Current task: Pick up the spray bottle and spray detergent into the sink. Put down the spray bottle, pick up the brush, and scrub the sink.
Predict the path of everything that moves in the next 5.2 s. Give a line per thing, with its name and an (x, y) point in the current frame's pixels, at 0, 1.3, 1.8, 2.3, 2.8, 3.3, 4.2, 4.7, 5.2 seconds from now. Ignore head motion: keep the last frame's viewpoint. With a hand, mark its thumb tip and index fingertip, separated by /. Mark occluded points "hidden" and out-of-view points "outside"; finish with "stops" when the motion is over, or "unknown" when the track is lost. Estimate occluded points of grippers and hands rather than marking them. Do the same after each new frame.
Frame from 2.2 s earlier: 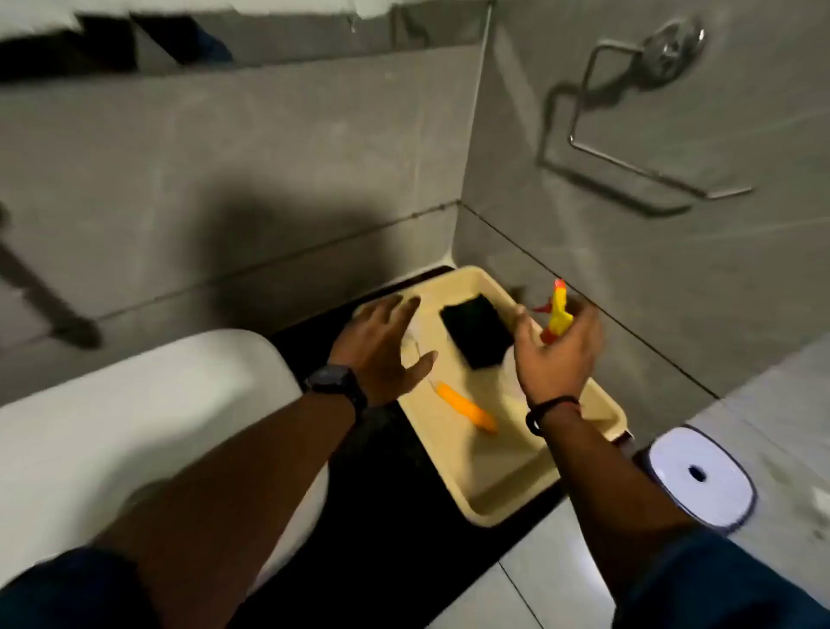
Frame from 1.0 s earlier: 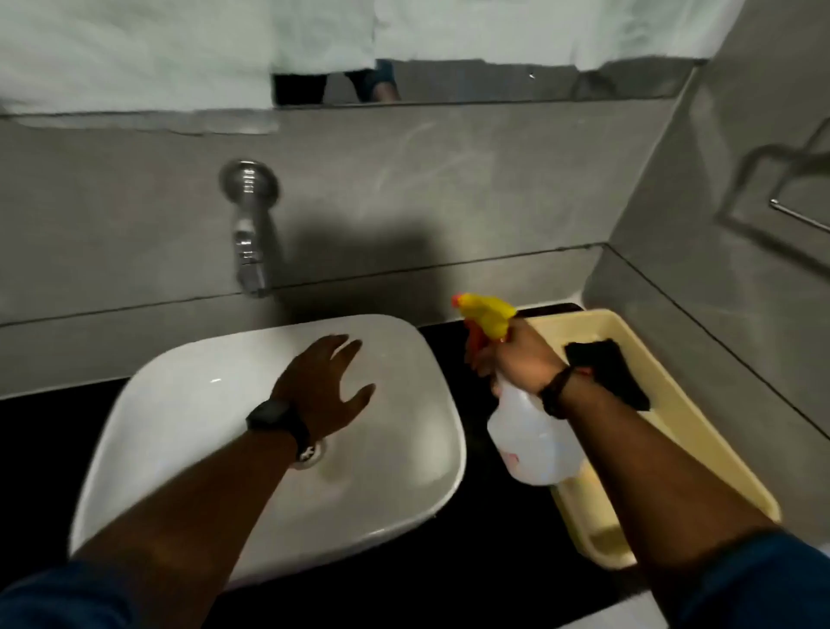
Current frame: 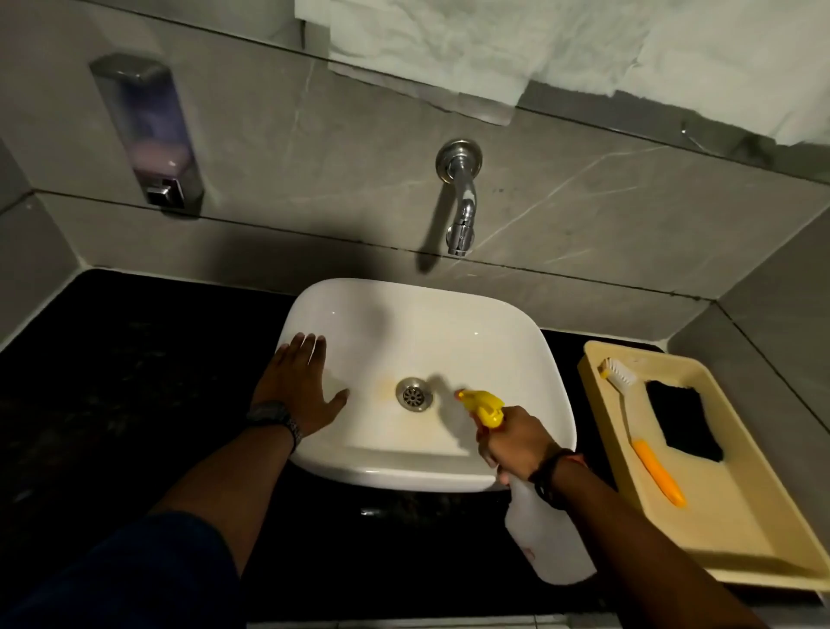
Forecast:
spray bottle with yellow trigger head: (534, 503) (495, 459) (629, 402) (735, 477) (737, 484) (744, 484) stops
scrub brush with orange handle: (637, 438) (637, 438) (637, 438) (637, 438) (637, 438) (637, 432) (574, 352) (435, 367) (424, 410)
left hand: (347, 385)/(319, 331) (344, 385)/(318, 334) (505, 367)/(488, 335) (667, 450)/(655, 402) (662, 448)/(644, 401) (599, 414)/(581, 361) (441, 342)/(422, 301) (330, 370)/(301, 319) (332, 369)/(313, 318)
right hand: (494, 459)/(487, 460) (456, 409)/(452, 409) (646, 356)/(652, 328) (765, 443)/(792, 424) (761, 448)/(794, 465) (642, 449)/(653, 452) (580, 345)/(603, 381) (442, 364)/(466, 386) (431, 403)/(466, 430)

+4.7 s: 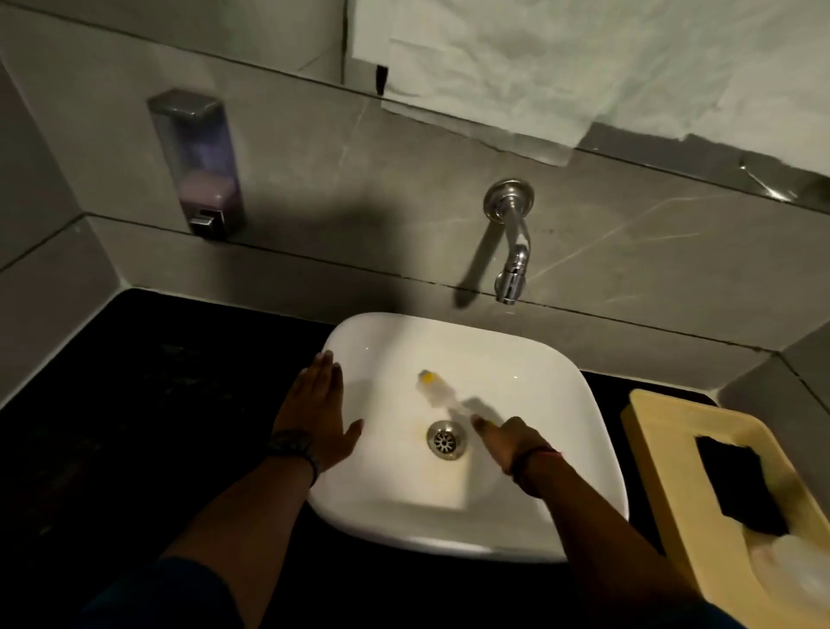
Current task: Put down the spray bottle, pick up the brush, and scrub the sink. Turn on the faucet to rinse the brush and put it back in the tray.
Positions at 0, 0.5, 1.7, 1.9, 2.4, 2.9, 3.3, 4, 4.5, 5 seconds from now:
scrub brush with orange handle: (472, 416) (461, 472) (457, 467) (512, 438) (442, 453) (502, 502) (527, 424) (511, 427) (514, 474) (574, 399)
left hand: (362, 415)/(334, 358) (364, 414)/(347, 359) (362, 414)/(351, 361) (361, 415)/(351, 362) (357, 412)/(350, 363) (357, 413)/(350, 364) (356, 408)/(348, 360) (352, 410)/(348, 364) (457, 310)/(457, 317) (498, 268)/(515, 275)
right hand: (481, 416)/(504, 440) (470, 463)/(508, 499) (465, 453)/(485, 480) (511, 440)/(540, 453) (453, 444)/(476, 472) (500, 493)/(551, 521) (529, 425)/(556, 446) (516, 430)/(544, 445) (513, 468)/(566, 500) (565, 396)/(603, 456)

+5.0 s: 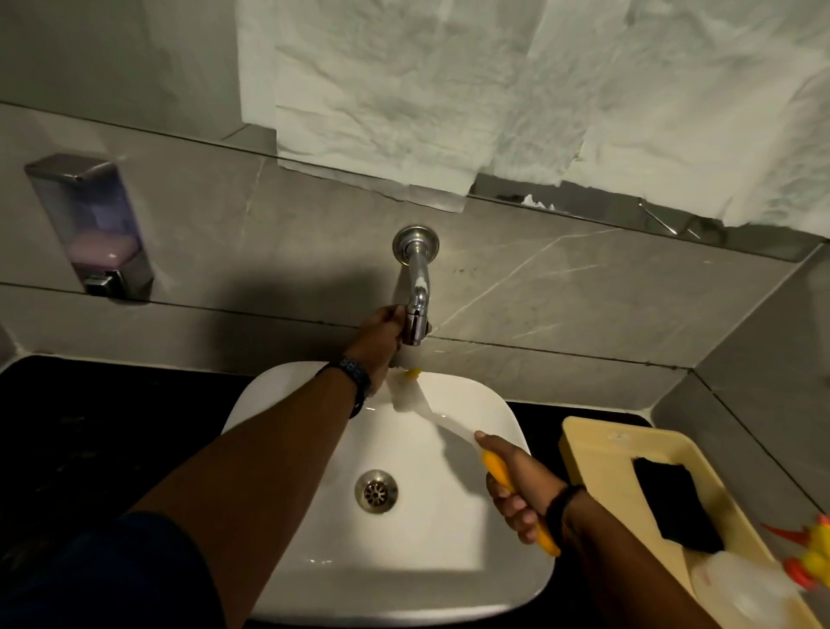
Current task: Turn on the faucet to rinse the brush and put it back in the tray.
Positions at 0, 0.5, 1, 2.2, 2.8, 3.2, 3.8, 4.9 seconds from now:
scrub brush with orange handle: (473, 438) (473, 445) (473, 443) (478, 443) (493, 459) (509, 457) (507, 456) (619, 522)
chrome faucet handle: (414, 323) (413, 323) (412, 323) (412, 313) hidden hidden hidden (374, 320)
left hand: (403, 310)/(421, 316) (423, 320)/(417, 315) (424, 321)/(414, 315) (434, 327)/(409, 319) (429, 322)/(420, 267) (428, 323)/(420, 269) (429, 323)/(419, 269) (627, 515)/(624, 473)
right hand: (474, 435)/(510, 495) (477, 439)/(515, 498) (484, 441)/(521, 504) (482, 429)/(510, 496) (504, 467)/(544, 497) (518, 466)/(560, 501) (516, 472)/(565, 509) (628, 537)/(638, 532)

